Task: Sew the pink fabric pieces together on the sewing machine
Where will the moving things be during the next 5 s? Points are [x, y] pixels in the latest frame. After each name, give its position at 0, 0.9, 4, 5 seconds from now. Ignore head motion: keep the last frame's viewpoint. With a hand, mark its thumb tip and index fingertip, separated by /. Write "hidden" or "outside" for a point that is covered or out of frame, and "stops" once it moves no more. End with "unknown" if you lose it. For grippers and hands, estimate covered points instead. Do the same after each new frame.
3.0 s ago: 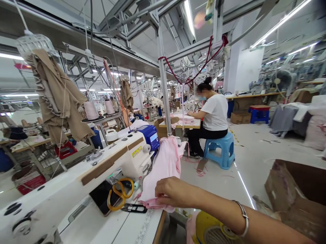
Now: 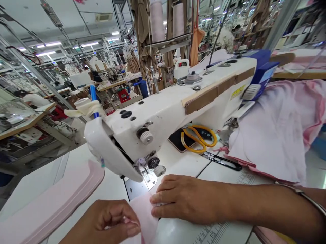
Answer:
pink fabric piece: [144, 218] [142, 219] [145, 201] [142, 204]
left hand: [143, 221]/[135, 233] [154, 195]/[142, 201] unknown
right hand: [165, 216]/[154, 216] [166, 210]/[161, 210] [161, 188]/[158, 192] [161, 187]/[149, 188]

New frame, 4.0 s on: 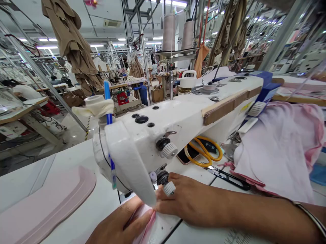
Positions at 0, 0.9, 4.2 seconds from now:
pink fabric piece: [144, 224] [140, 227] [127, 220]
right hand: [165, 207]/[159, 211] [164, 206]/[150, 207] [161, 221]/[149, 215]

